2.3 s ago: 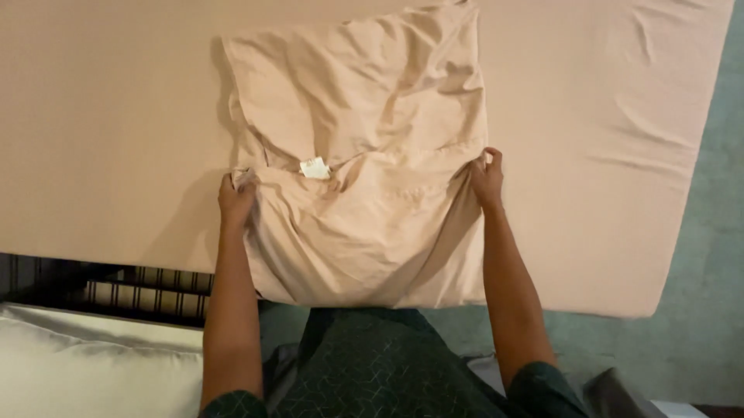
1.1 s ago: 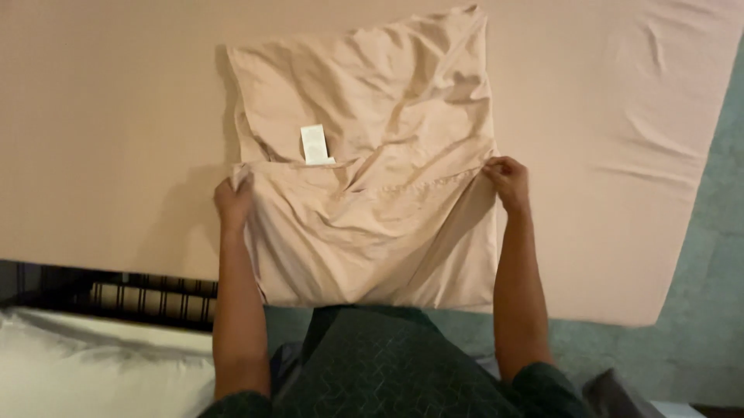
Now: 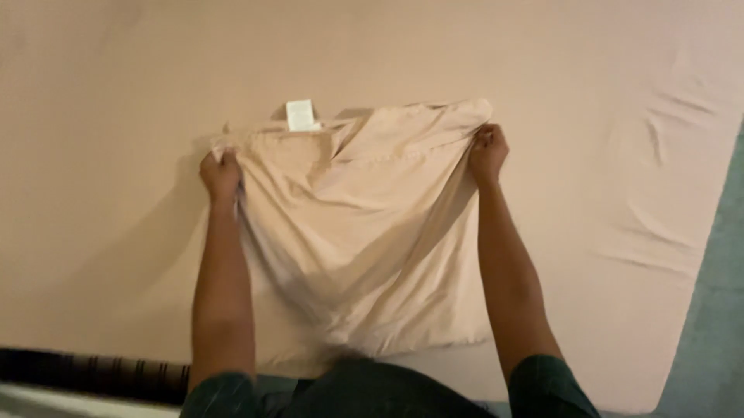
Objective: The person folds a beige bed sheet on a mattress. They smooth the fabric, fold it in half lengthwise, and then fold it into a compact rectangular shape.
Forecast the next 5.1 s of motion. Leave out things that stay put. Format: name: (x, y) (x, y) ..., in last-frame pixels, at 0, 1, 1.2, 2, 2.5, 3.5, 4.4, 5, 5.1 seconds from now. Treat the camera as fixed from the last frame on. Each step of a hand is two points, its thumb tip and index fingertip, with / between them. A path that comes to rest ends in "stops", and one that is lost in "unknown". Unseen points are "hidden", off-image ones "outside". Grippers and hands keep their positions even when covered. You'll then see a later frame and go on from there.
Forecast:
beige bed sheet with white tag: (358, 232) (368, 229) (368, 234) (371, 282) (371, 296) (390, 255) (386, 256) (399, 246) (400, 244)
left hand: (231, 147)/(228, 149) (274, 327)/(254, 329) (266, 324)/(254, 317) (266, 347)/(243, 335) (274, 311)/(268, 299) (274, 329)/(258, 322) (268, 286)/(245, 277) (334, 161)/(337, 145) (334, 144)/(339, 126)
right hand: (483, 134)/(481, 127) (471, 310)/(484, 315) (478, 306)/(481, 309) (481, 359)/(478, 368) (480, 325)/(488, 328) (481, 354)/(483, 355) (483, 336)/(493, 335) (492, 199)/(514, 181) (491, 185)/(509, 166)

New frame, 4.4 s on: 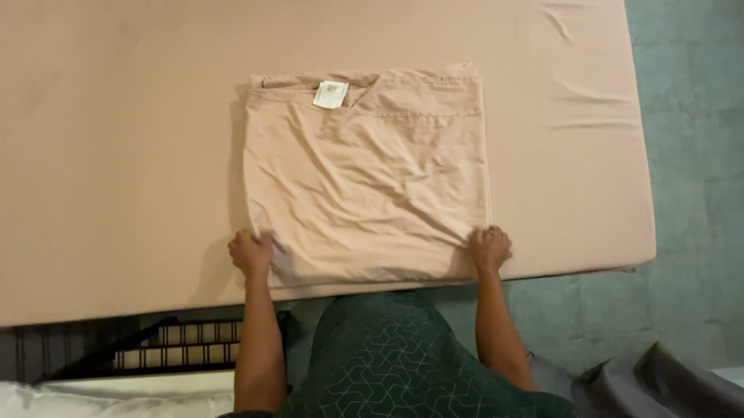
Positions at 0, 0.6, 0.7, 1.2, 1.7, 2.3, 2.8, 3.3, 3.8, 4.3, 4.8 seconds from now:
beige bed sheet with white tag: (366, 178) (373, 160) (374, 162) (371, 156) (368, 153) (365, 145) (368, 143) (367, 147) (366, 148) (363, 156) (366, 165)
left hand: (269, 232)/(247, 230) (297, 102)/(295, 86) (295, 91)/(294, 73) (280, 75)/(275, 76) (319, 101)/(319, 91) (315, 75)/(306, 70) (286, 89)/(264, 73) (286, 92)/(264, 77) (313, 114)/(293, 93) (338, 188)/(323, 167) (312, 232)/(291, 219)
right hand: (479, 232)/(489, 230) (443, 102)/(454, 78) (440, 95)/(448, 72) (440, 76)/(448, 77) (439, 85)/(446, 96) (442, 51)/(446, 67) (474, 83)/(473, 82) (476, 61)/(475, 64) (451, 82)/(464, 75) (466, 157)/(483, 142) (441, 212)/(456, 194)

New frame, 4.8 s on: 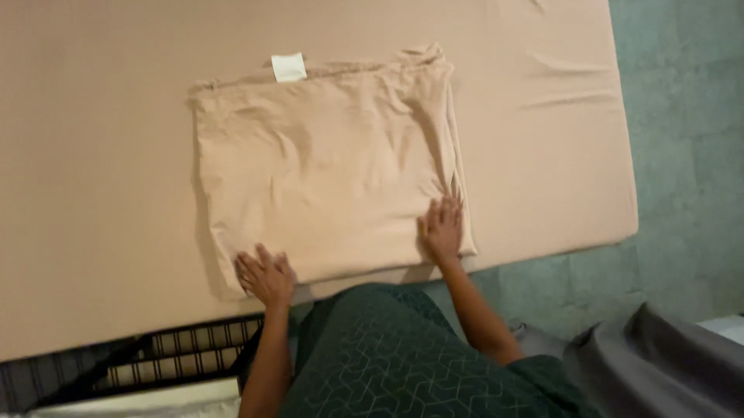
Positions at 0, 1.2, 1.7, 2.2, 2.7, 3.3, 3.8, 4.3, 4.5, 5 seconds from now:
beige bed sheet with white tag: (331, 178) (336, 215) (338, 238) (345, 207) (347, 210) (345, 211) (352, 211) (347, 208) stops
left hand: (283, 253)/(259, 243) (173, 288)/(195, 277) (196, 291)/(198, 281) (204, 189)/(212, 192) (234, 197)/(210, 194) (200, 203)/(205, 207) (219, 174)/(215, 179) (211, 213)/(211, 223) (240, 258)/(232, 264) (229, 275)/(233, 276)
right hand: (415, 218)/(428, 198) (487, 257)/(497, 252) (487, 279)/(489, 259) (470, 158)/(472, 156) (448, 163)/(461, 167) (461, 157)/(461, 170) (465, 151)/(466, 165) (466, 172)/(470, 182) (465, 209)/(471, 215) (481, 224)/(479, 227)

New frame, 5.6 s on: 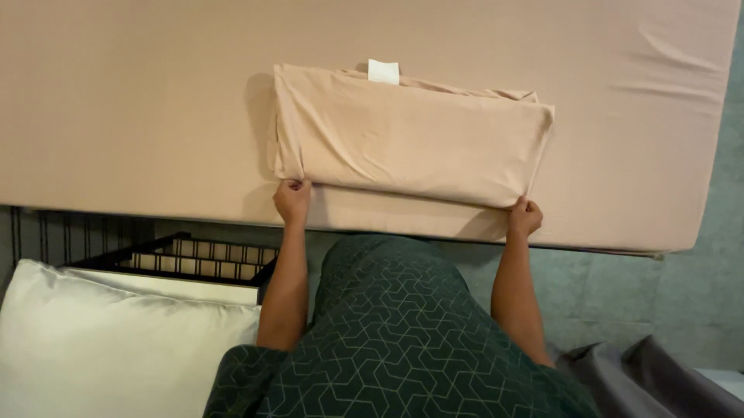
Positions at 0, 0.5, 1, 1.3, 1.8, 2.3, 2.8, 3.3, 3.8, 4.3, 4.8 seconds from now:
left hand: (304, 180)/(298, 183) (272, 189)/(270, 191) (277, 176)/(278, 183) (274, 173)/(265, 173) (371, 133)/(359, 105) (391, 106)/(383, 79) (326, 93)/(302, 72) (315, 138)/(297, 119) (294, 162)/(279, 172) (278, 160)/(285, 173) (301, 154)/(303, 160)
right hand: (524, 196)/(520, 198) (526, 194)/(523, 200) (530, 201)/(526, 205) (527, 179)/(541, 175) (414, 133)/(429, 106) (441, 113)/(456, 87) (472, 115)/(484, 98) (474, 151)/(493, 130) (434, 175)/(443, 151) (442, 187)/(437, 159) (437, 202)/(442, 173)

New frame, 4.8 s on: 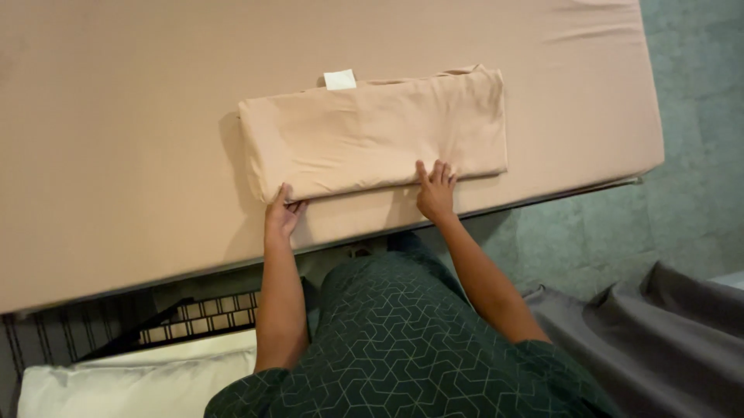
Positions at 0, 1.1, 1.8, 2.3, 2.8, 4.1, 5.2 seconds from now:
beige bed sheet with white tag: (377, 136) (422, 121) (439, 127) (431, 120) (472, 40) (413, 136) (411, 143)
left hand: (284, 181)/(287, 187) (419, 149)/(422, 158) (504, 164)/(502, 149) (376, 188)/(375, 190) (400, 114)/(392, 97) (302, 129)/(291, 126) (304, 93)/(304, 93)
right hand: (424, 190)/(420, 161) (425, 106)/(394, 104) (486, 126)/(478, 121) (433, 112)/(430, 102) (544, 9)/outside (515, 92)/(520, 96) (524, 80)/(526, 82)

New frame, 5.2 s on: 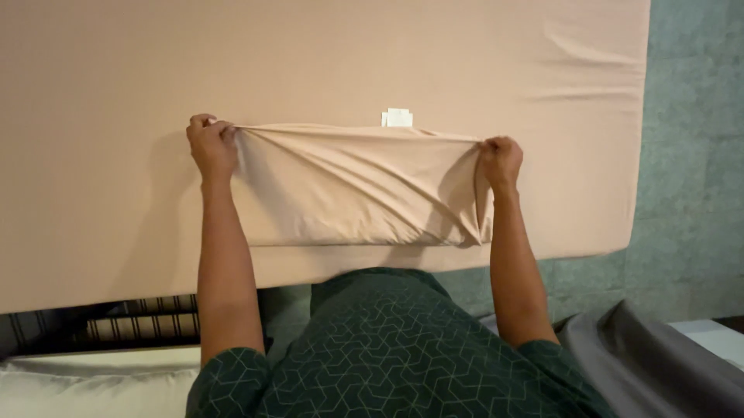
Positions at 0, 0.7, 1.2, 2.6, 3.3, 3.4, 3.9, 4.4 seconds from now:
left hand: (232, 129)/(232, 130) (237, 192)/(224, 199) (231, 221)/(226, 226) (222, 230)/(216, 236) (239, 162)/(233, 169) (237, 162)/(232, 170) (230, 161)/(226, 165) (233, 167)/(229, 173)
right hand: (482, 143)/(485, 145) (495, 177)/(496, 183) (494, 206)/(498, 207) (477, 216)/(489, 214) (501, 131)/(504, 137) (503, 130)/(504, 136) (459, 143)/(467, 132) (453, 120)/(457, 123)

